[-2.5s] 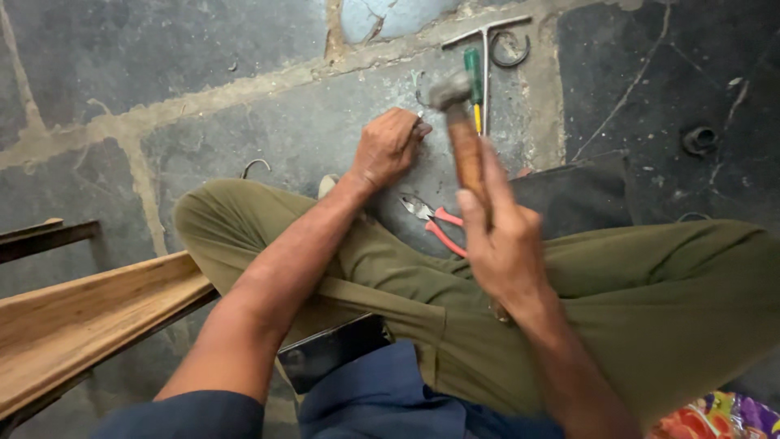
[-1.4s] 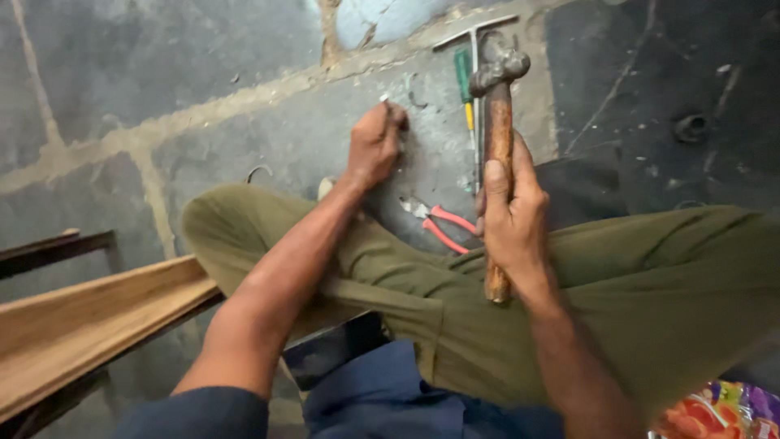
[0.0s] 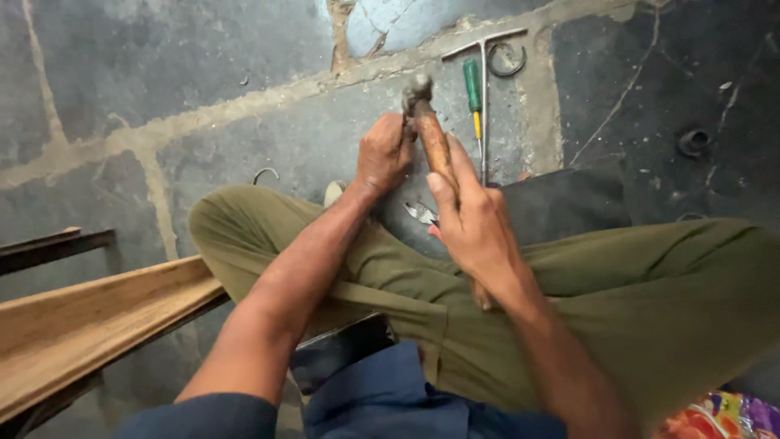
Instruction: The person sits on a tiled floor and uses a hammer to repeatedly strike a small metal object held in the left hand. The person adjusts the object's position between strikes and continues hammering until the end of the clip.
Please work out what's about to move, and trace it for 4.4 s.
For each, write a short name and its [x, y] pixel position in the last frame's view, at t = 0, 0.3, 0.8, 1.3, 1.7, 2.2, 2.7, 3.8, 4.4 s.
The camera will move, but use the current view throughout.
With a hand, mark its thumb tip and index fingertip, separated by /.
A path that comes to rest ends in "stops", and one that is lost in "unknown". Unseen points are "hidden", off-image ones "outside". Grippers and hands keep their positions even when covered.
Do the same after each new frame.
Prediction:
ball-peen hammer with wooden handle: [439, 159] [448, 148] [513, 151] [491, 156] [493, 155] [492, 155] [488, 153] [513, 141] [492, 150]
small thin metal punch: [406, 123] [407, 118] [376, 96] [370, 97] [392, 103] [396, 108] [400, 113] [413, 115] [389, 106]
left hand: [411, 128]/[406, 132] [415, 127]/[405, 130] [385, 97]/[386, 106] [388, 98]/[394, 115] [398, 112]/[400, 118] [406, 117]/[396, 121] [409, 120]/[398, 119] [416, 123]/[406, 120] [397, 117]/[396, 118]
right hand: [435, 171]/[449, 124] [449, 168]/[472, 116] [508, 156]/[509, 127] [487, 163]/[488, 136] [490, 162]/[493, 135] [489, 161]/[488, 136] [480, 169]/[498, 131] [471, 180]/[499, 119] [484, 171]/[505, 136]

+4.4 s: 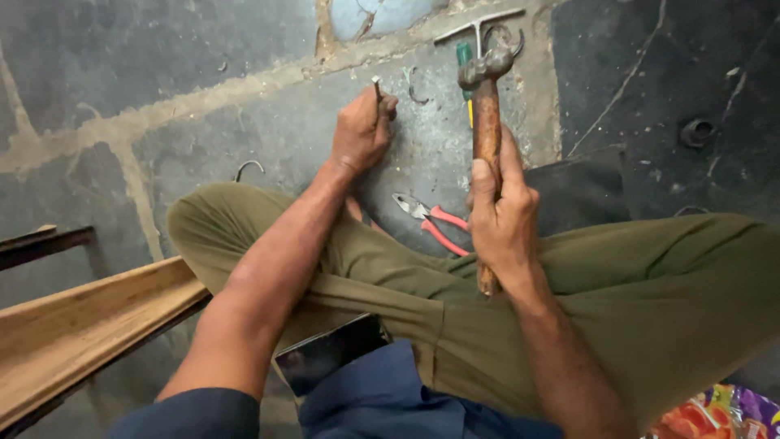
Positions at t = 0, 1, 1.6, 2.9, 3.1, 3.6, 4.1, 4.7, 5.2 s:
ball-peen hammer with wooden handle: [487, 140] [430, 147] [462, 146] [435, 144] [482, 132] [498, 132] [503, 134] [515, 145] [516, 134]
small thin metal punch: [378, 91] [397, 102] [386, 99] [389, 99] [373, 84] [397, 103] [407, 110] [416, 113] [396, 102]
left hand: [387, 104]/[386, 104] [401, 115]/[396, 106] [394, 108]/[384, 104] [396, 107]/[385, 107] [388, 96]/[381, 103] [407, 111]/[405, 114] [419, 117]/[405, 120] [426, 120]/[411, 121] [409, 109]/[406, 115]
right hand: [479, 163]/[501, 124] [428, 166]/[446, 115] [453, 164]/[467, 117] [433, 165]/[452, 120] [472, 153]/[496, 110] [488, 153]/[510, 112] [496, 168]/[523, 116] [483, 197]/[523, 133] [506, 159]/[530, 117]

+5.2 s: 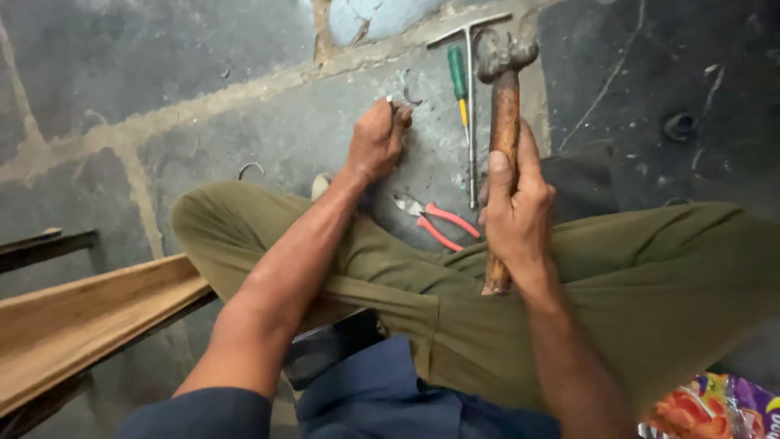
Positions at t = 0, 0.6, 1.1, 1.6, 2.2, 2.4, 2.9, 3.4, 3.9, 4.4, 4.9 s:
ball-peen hammer with wooden handle: [505, 132] [492, 149] [489, 155] [496, 138] [500, 137] [494, 139] [533, 141] [489, 142] [500, 136] [475, 141] [440, 155]
small thin metal punch: [391, 106] [409, 122] [414, 117] [396, 109] [399, 117] [401, 118] [407, 118] [410, 119] [392, 114] [403, 120] [407, 120]
left hand: [404, 113]/[401, 119] [415, 128]/[408, 124] [417, 124]/[409, 119] [410, 119]/[402, 125] [413, 121]/[400, 123] [416, 123]/[401, 124] [416, 124]/[402, 125] [418, 127]/[405, 126] [407, 119]/[403, 121] [417, 124]/[404, 125] [415, 127]/[406, 120]
right hand: [495, 155]/[517, 116] [475, 195]/[506, 141] [460, 190]/[492, 135] [488, 165]/[511, 123] [488, 176]/[515, 125] [485, 171]/[511, 122] [495, 212]/[536, 139] [463, 196]/[500, 130] [491, 159]/[513, 116] [472, 172]/[494, 124] [439, 193]/[463, 136]

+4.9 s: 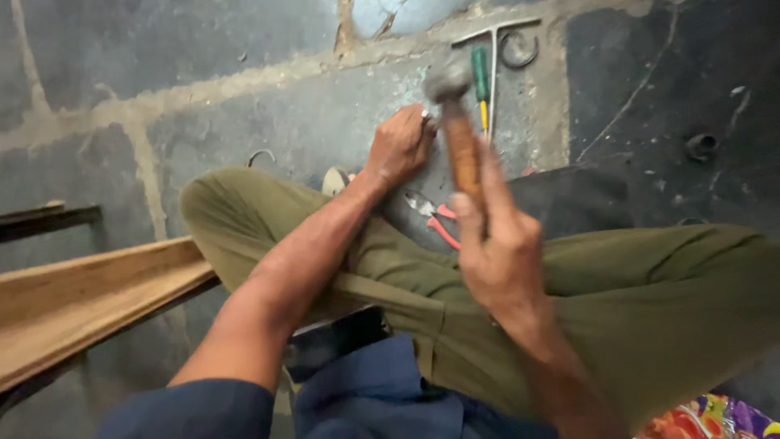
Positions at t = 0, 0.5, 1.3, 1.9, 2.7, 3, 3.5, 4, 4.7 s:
ball-peen hammer with wooden handle: [463, 159] [518, 146] [514, 147] [508, 151] [499, 148] [494, 151] [494, 146] [479, 155] [531, 145]
small thin metal punch: [424, 119] [407, 113] [403, 105] [411, 100] [423, 100] [425, 107] [432, 109] [425, 102] [391, 90]
left hand: [432, 126]/[423, 119] [421, 118]/[421, 120] [417, 108]/[418, 111] [429, 109]/[416, 110] [436, 113]/[420, 111] [437, 115]/[420, 114] [442, 116]/[425, 113] [433, 113]/[417, 110] [404, 97]/[403, 103]
right hand: [459, 196]/[488, 141] [507, 167]/[521, 131] [511, 157]/[513, 124] [506, 162]/[512, 132] [494, 176]/[515, 134] [490, 181]/[512, 137] [488, 186]/[515, 134] [477, 190]/[499, 146] [523, 157]/[538, 123]

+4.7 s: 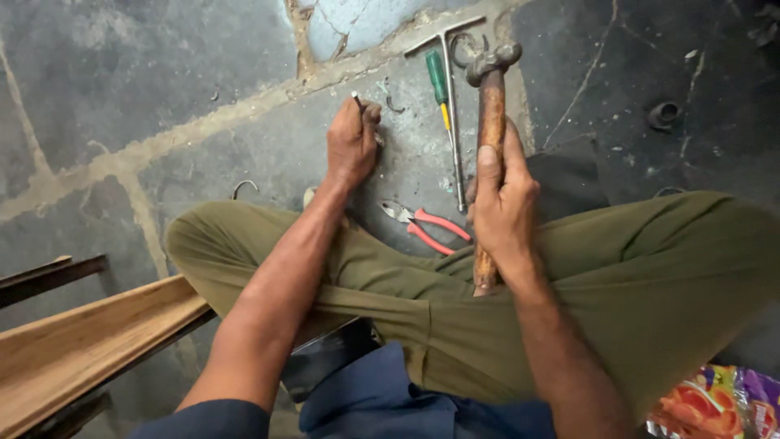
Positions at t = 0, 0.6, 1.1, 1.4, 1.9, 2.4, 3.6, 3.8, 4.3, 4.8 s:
ball-peen hammer with wooden handle: [491, 137] [478, 145] [486, 144] [447, 142] [472, 138] [469, 141] [476, 115] [407, 146] [482, 126] [487, 131]
small thin metal punch: [358, 104] [389, 122] [388, 117] [376, 118] [346, 101] [351, 92] [383, 109] [379, 109] [407, 117] [387, 117]
left hand: [371, 108]/[372, 113] [400, 127]/[384, 127] [396, 123]/[383, 123] [387, 117]/[379, 118] [364, 103]/[362, 109] [369, 102]/[368, 109] [393, 119]/[380, 117] [382, 117]/[375, 113] [418, 132]/[406, 131] [398, 128]/[396, 129]
right hand: [484, 150]/[497, 113] [460, 198]/[486, 142] [450, 191]/[476, 132] [444, 165]/[462, 123] [467, 153]/[476, 118] [463, 153]/[471, 121] [452, 163]/[461, 116] [408, 166]/[415, 126] [477, 139]/[481, 104] [482, 146]/[488, 106]

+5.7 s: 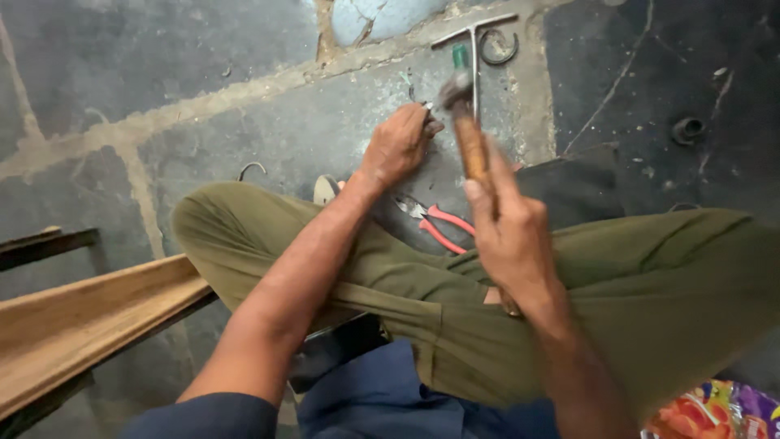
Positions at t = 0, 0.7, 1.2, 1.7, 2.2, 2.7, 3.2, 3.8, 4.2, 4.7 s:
ball-peen hammer with wooden handle: [473, 159] [556, 140] [526, 139] [511, 153] [557, 158] [515, 144] [501, 156] [597, 164] [554, 151] [506, 150]
small thin metal punch: [428, 112] [430, 114] [419, 112] [432, 123] [433, 121] [413, 100] [427, 113] [439, 122] [437, 120] [411, 101]
left hand: [436, 128]/[426, 120] [437, 129]/[427, 124] [430, 125]/[420, 123] [439, 136]/[427, 132] [440, 138]/[430, 127] [423, 118]/[418, 118] [430, 131]/[424, 127] [442, 137]/[434, 128] [440, 137]/[431, 128] [421, 113]/[414, 111]
right hand: [474, 181]/[495, 132] [527, 210]/[558, 151] [518, 176]/[538, 125] [503, 194]/[526, 140] [514, 215]/[548, 153] [509, 181]/[527, 132] [499, 180]/[514, 134] [532, 217]/[553, 159] [518, 204]/[540, 145] [502, 172]/[509, 132]

